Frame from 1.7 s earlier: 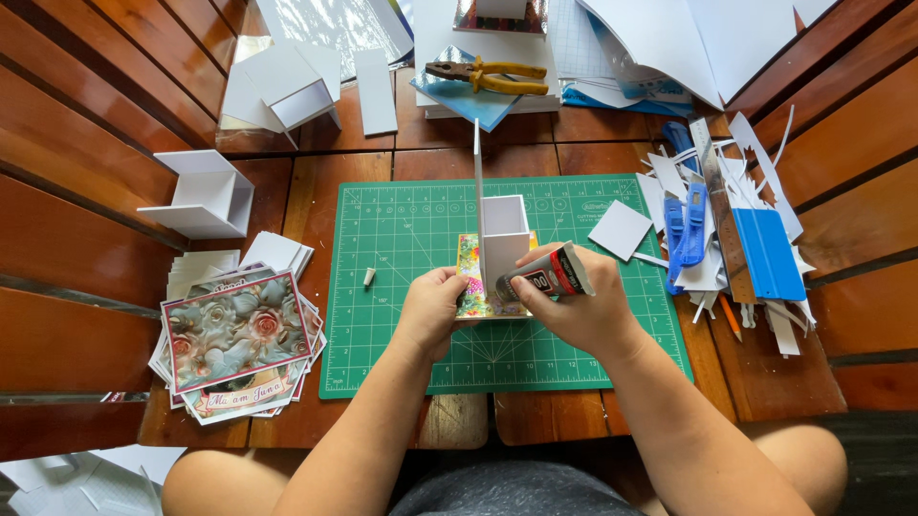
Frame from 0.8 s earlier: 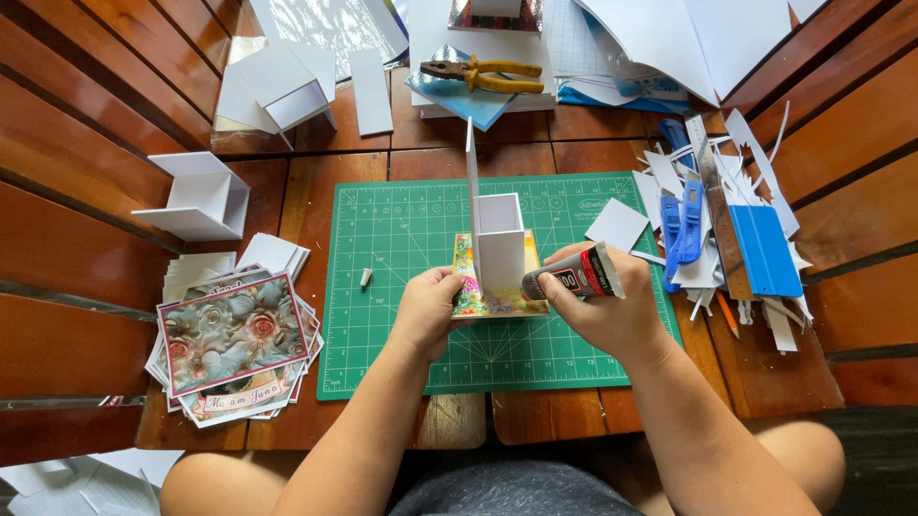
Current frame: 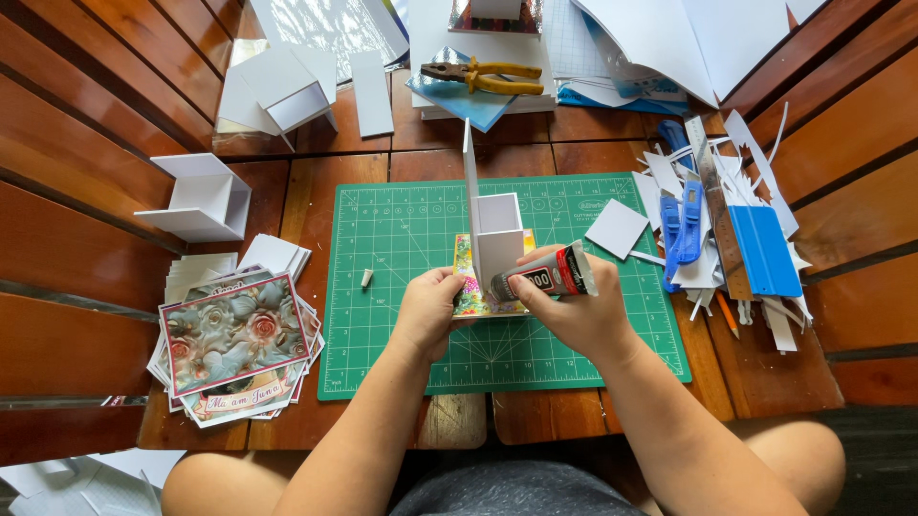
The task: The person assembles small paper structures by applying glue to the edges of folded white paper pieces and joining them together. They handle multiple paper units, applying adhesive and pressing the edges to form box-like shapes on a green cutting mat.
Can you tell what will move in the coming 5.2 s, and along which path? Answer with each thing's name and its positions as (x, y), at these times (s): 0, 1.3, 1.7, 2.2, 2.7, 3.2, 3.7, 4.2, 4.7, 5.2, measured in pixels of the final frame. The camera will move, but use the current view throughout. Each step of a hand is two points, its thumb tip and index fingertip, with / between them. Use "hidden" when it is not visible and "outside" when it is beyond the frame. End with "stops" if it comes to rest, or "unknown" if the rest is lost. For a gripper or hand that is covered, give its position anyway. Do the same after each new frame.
tube of B-7000 glue: (548, 277) (596, 258) (627, 249) (610, 260) (609, 258) (607, 263) (607, 262) (659, 256) (625, 299) (556, 329)
paper holder with colorful floral base: (492, 257) (491, 257) (445, 214) (394, 148) (398, 157) stops
white hexagonal panel with box pocket: (280, 90) (280, 90) (280, 90) (280, 90) (280, 90) (278, 76) (233, 49) (448, 244) (516, 275) (514, 269)
left hand: (467, 275)/(471, 274) (460, 276)/(467, 274) (412, 229)/(420, 223) (374, 169)/(377, 168) (327, 131)/(286, 126) (319, 71)/(252, 83) (234, 41)/(147, 26) (400, 310)/(329, 229) (489, 329)/(469, 266) (450, 302)/(479, 275)
right hand: (518, 278)/(518, 263) (581, 254)/(582, 243) (659, 239)/(617, 242) (631, 252)/(615, 237) (626, 252)/(617, 243) (627, 253)/(614, 248) (626, 255)/(614, 246) (680, 252)/(668, 244) (622, 299)/(609, 281) (520, 337)/(528, 312)

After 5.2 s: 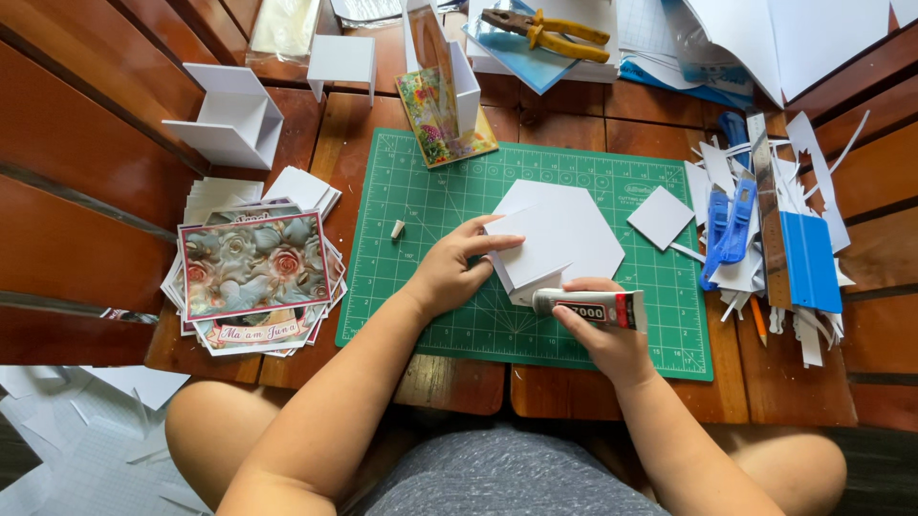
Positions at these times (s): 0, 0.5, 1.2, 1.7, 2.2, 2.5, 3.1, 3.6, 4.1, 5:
tube of B-7000 glue: (590, 307) (577, 310) (577, 309) (584, 307) (597, 301) (585, 306) (603, 297) (612, 293) (619, 291) (653, 284)
left hand: (485, 263)/(521, 240) (517, 273)/(519, 237) (518, 274)/(520, 236) (519, 273)/(520, 236) (518, 274)/(522, 235) (519, 274)/(521, 234) (519, 274)/(521, 235) (519, 275)/(520, 236) (520, 276)/(520, 237) (492, 253)/(468, 251)
right hand: (551, 310)/(563, 285) (539, 311)/(550, 293) (540, 310)/(549, 295) (547, 306)/(556, 291) (563, 295)/(571, 281) (547, 304)/(557, 289) (567, 293)/(577, 278) (579, 287)/(590, 273) (585, 285)/(597, 274) (629, 271)/(645, 257)

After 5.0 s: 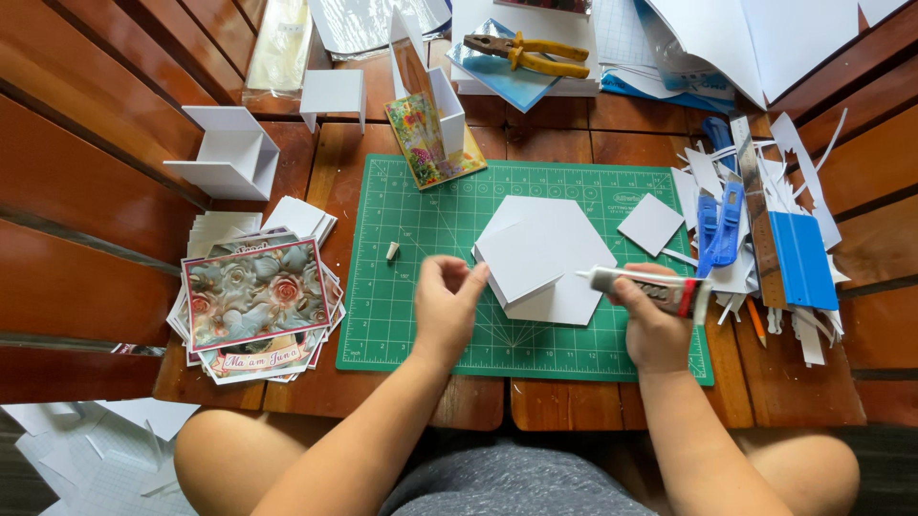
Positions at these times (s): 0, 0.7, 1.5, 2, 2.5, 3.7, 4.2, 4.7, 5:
tube of B-7000 glue: (645, 290) (691, 279) (655, 252) (597, 244) (581, 254) (583, 243) (584, 224) (586, 211) (586, 206)
white hexagonal panel with box pocket: (542, 259) (530, 307) (518, 314) (514, 317) stops
left hand: (485, 268)/(462, 267) (486, 265)/(492, 265) (508, 315)/(515, 230) (498, 313)/(517, 228) stops
right hand: (621, 278)/(636, 264) (695, 271)/(688, 257) (637, 250)/(639, 225) (564, 265)/(563, 245) (553, 277)/(553, 253) (554, 265)/(555, 247) (553, 246)/(556, 228) (555, 230)/(557, 215) (555, 224)/(558, 210)

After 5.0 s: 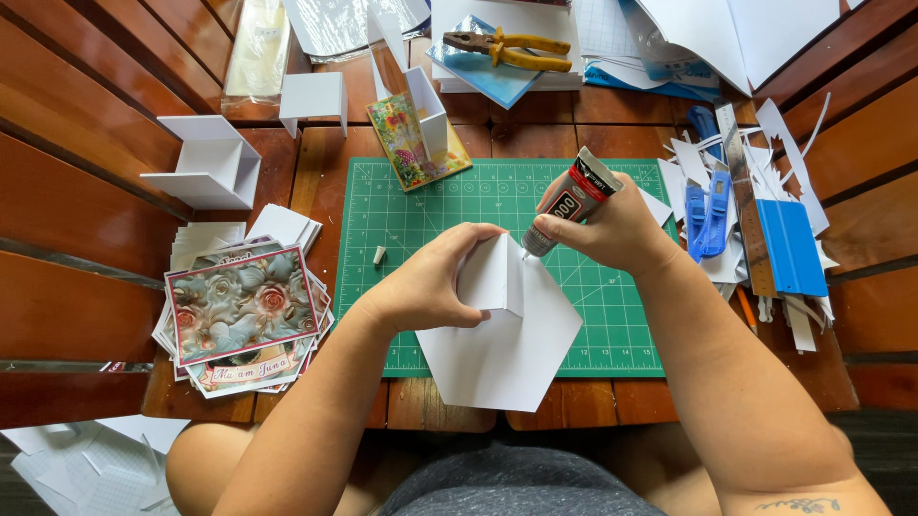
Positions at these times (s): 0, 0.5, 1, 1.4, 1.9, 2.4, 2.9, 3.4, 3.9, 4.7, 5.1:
tube of B-7000 glue: (569, 204) (575, 191) (662, 250) (565, 255) (539, 240) (536, 240) (539, 239) (549, 247) (611, 235) (570, 268) (556, 261)
white hexagonal panel with box pocket: (496, 320) (498, 320) (521, 217) (522, 218) (525, 213) (525, 214) (525, 213) (527, 215) (509, 247) (491, 277) (490, 275)
left hand: (483, 317)/(503, 233) (486, 318)/(502, 231) (516, 228)/(442, 189) (511, 222)/(449, 196) (507, 219)/(453, 196) (501, 215)/(458, 197) (500, 214)/(461, 198) (503, 215)/(462, 196) (465, 206)/(452, 199) (463, 206)/(473, 202) (464, 204)/(472, 202)
right hand: (540, 224)/(542, 209) (542, 208)/(546, 193) (620, 237)/(638, 222) (540, 257)/(552, 234) (516, 248)/(524, 228) (513, 248)/(523, 229) (518, 248)/(526, 232) (529, 252)/(535, 241) (588, 239)/(589, 227) (546, 273)/(553, 248) (541, 268)/(545, 245)

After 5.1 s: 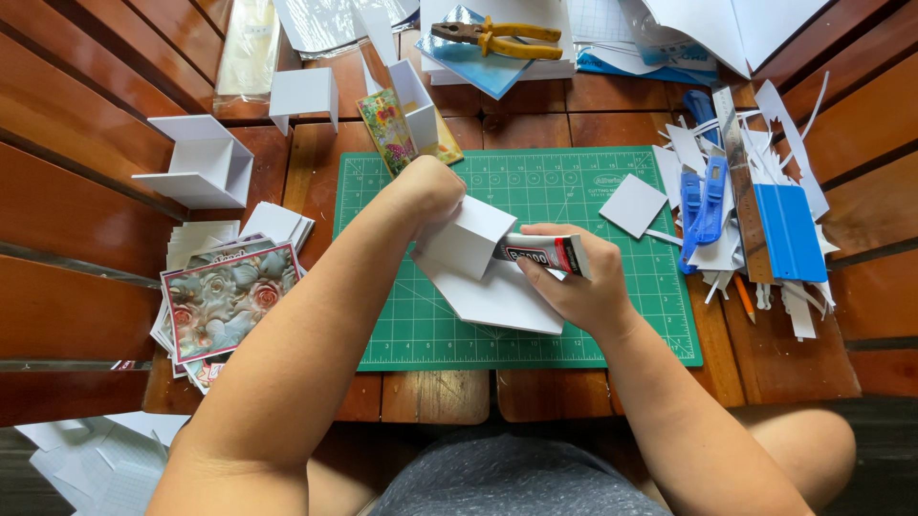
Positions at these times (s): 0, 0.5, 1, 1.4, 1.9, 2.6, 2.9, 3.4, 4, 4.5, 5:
tube of B-7000 glue: (539, 252) (537, 251) (534, 250) (534, 250) (539, 254) (624, 223) (661, 208) (627, 220) (591, 231) (579, 244) (609, 267)
white hexagonal panel with box pocket: (483, 268) (483, 266) (481, 265) (480, 266) (479, 265) (480, 278) (467, 282) (466, 266) (469, 276) (460, 281) (456, 240)
left hand: (455, 198)/(463, 196) (456, 194)/(463, 191) (460, 192)/(465, 190) (463, 191)/(465, 191) (464, 192)/(464, 192) (494, 195)/(460, 206) (486, 276)/(467, 205) (496, 297)/(536, 266) (418, 296)/(384, 286) (430, 324)/(433, 319) (399, 276)/(408, 266)
right hand: (525, 259)/(527, 236) (525, 257)/(522, 237) (520, 255)/(518, 238) (518, 255)/(517, 238) (528, 258)/(525, 245) (618, 224)/(633, 208) (689, 208)/(677, 208) (655, 216)/(630, 215) (621, 232)/(591, 219) (603, 245)/(592, 241) (612, 284)/(594, 237)

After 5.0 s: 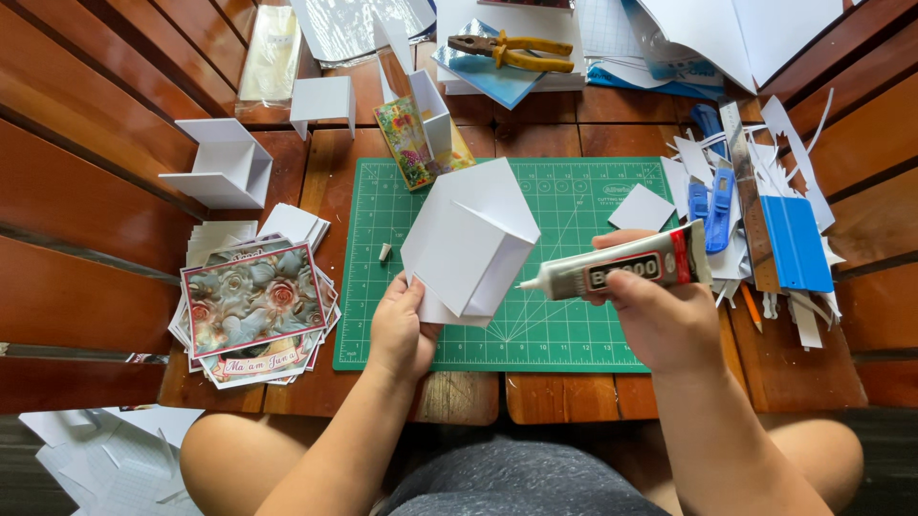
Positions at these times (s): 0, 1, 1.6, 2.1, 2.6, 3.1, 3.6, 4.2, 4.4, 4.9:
tube of B-7000 glue: (621, 268) (545, 284) (548, 285) (553, 290) (563, 292) (630, 256) (588, 256) (570, 254) stops
left hand: (413, 276)/(421, 267) (424, 259)/(433, 253) (423, 257)/(430, 249) (420, 255)/(428, 245) (414, 254)/(421, 245) (398, 255)/(397, 253) (410, 265)/(396, 257) stops
right hand: (624, 284)/(606, 239) (520, 289)/(525, 265) (523, 288)/(527, 272) (532, 294)/(531, 284) (543, 295)/(540, 284) (601, 250)/(618, 232) (561, 254)/(571, 235) (552, 253)/(555, 237) (550, 254)/(550, 236) (554, 259)/(556, 244)

